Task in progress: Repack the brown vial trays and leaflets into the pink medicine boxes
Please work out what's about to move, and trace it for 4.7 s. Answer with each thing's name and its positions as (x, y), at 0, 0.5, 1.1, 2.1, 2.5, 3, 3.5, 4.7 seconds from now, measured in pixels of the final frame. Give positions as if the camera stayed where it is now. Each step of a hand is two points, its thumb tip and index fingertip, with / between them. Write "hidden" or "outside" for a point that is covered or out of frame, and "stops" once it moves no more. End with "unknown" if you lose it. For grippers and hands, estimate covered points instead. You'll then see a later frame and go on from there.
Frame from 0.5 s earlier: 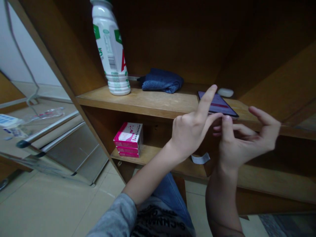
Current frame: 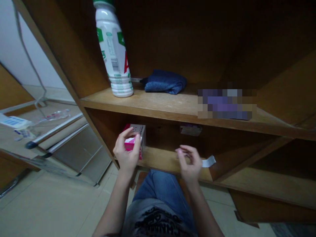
pink and white medicine box: (134, 134) (132, 135) (167, 142) (169, 152) (167, 150) stops
left hand: (138, 136)/(133, 128) (124, 141)/(124, 138) (162, 152)/(156, 141) (161, 159)/(158, 161) (159, 159)/(155, 160) (158, 168)/(156, 156) (159, 170)/(162, 160) (156, 157)/(155, 147)
right hand: (179, 150)/(179, 147) (136, 154)/(142, 140) (171, 159)/(175, 152) (178, 167)/(178, 163) (176, 166)/(176, 164) (172, 170)/(171, 172) (161, 176)/(165, 161) (175, 164)/(169, 161)

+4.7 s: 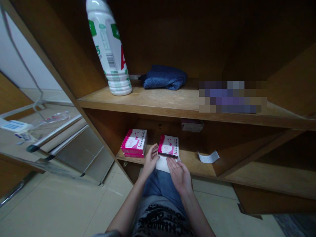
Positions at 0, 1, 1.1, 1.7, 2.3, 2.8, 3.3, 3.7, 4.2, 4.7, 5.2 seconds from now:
pink and white medicine box: (169, 145) (172, 146) (173, 145) (165, 140) (164, 143) stops
brown vial tray: hidden hidden (171, 160) (170, 170) (187, 156) (183, 151) (183, 150) (186, 151) stops
left hand: (159, 155)/(157, 145) (165, 149)/(160, 139) (166, 148)/(160, 138) (160, 143)/(157, 135) (159, 144)/(157, 138) (158, 144)/(156, 139) (159, 144)/(158, 141) (159, 144)/(158, 141) (159, 144)/(158, 138) (160, 145)/(158, 139) (159, 144)/(159, 140)
right hand: (178, 161)/(172, 158) (176, 160)/(174, 156) (177, 160)/(173, 157) (178, 174)/(175, 172) (190, 159)/(190, 158) (186, 153)/(187, 154) (187, 155)/(188, 154) (158, 159)/(154, 152) (156, 149)/(152, 144) (156, 152)/(154, 147) (168, 163)/(165, 159)

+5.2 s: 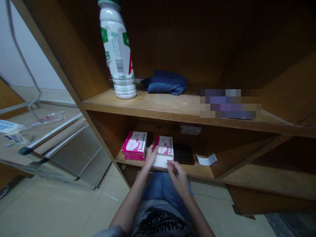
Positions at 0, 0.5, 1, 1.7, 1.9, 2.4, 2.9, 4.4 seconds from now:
pink and white medicine box: (164, 146) (165, 157) (165, 157) (165, 157) (165, 157) (165, 157) (165, 157) hidden
pink and white medicine box: (134, 143) (135, 142) (136, 142) (164, 140) stops
left hand: (159, 147)/(158, 143) (130, 144)/(126, 136) (133, 145)/(128, 139) (161, 144)/(158, 141) (159, 145)/(154, 138) (158, 147)/(155, 141) (157, 147)/(154, 141) (160, 154)/(161, 152)
right hand: (168, 166)/(166, 161) (142, 155)/(144, 142) (141, 152)/(146, 140) (171, 148)/(171, 141) (172, 148)/(173, 144) (172, 149)/(173, 147) (169, 149)/(172, 144) (164, 167)/(162, 159)

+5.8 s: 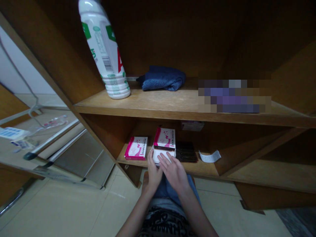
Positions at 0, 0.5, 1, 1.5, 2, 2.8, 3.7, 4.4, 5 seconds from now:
brown vial tray: (164, 148) (164, 148) (163, 150) (165, 153) (166, 158) (192, 156) (187, 148) stops
right hand: (171, 156)/(165, 152) (172, 154)/(165, 151) (171, 160)/(164, 154) (172, 158)/(166, 158) (174, 160)/(170, 160) (201, 160)/(197, 159) (189, 150)/(192, 150) (182, 154)/(181, 150) (156, 148)/(157, 149)

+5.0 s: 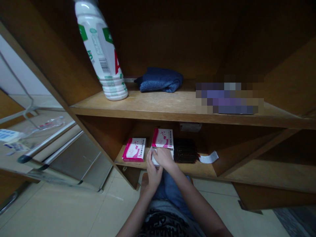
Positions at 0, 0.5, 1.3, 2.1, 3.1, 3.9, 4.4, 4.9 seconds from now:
pink and white medicine box: (163, 138) (163, 138) (163, 139) (163, 139) (163, 138) (167, 152) stops
folded white leaflet: hidden (157, 152) (160, 156) (207, 156) (206, 157) (206, 161) stops
left hand: (161, 162)/(151, 151) (160, 162)/(151, 151) (160, 161)/(151, 151) (160, 161)/(151, 151) (160, 161)/(152, 151) (136, 153)/(129, 144) (131, 153)/(125, 146) (131, 154)/(125, 149)
right hand: (155, 149)/(155, 150) (155, 151)/(156, 149) (160, 172)/(165, 152) (204, 160)/(211, 151) (201, 160)/(210, 151) (162, 174)/(161, 169) (134, 178)/(142, 157) (133, 180)/(144, 159)

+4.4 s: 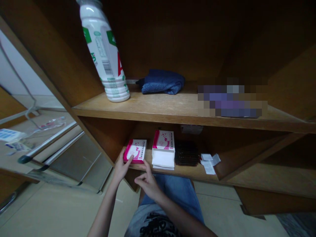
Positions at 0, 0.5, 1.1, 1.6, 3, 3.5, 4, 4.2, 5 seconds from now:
pink and white medicine box: (135, 151) (135, 151) (141, 140) (165, 135) stops
left hand: (132, 155)/(126, 147) (131, 156)/(125, 150) (136, 143)/(129, 137) (161, 140)/(157, 136) (159, 144)/(155, 137) (157, 145)/(155, 137) unknown
right hand: (134, 180)/(143, 159) (133, 182)/(144, 161) (146, 171)/(151, 150) (171, 160)/(175, 146) (178, 153)/(176, 146) (177, 157)/(175, 148) (177, 158)/(175, 149) (179, 157)/(176, 150) (167, 164)/(164, 153)

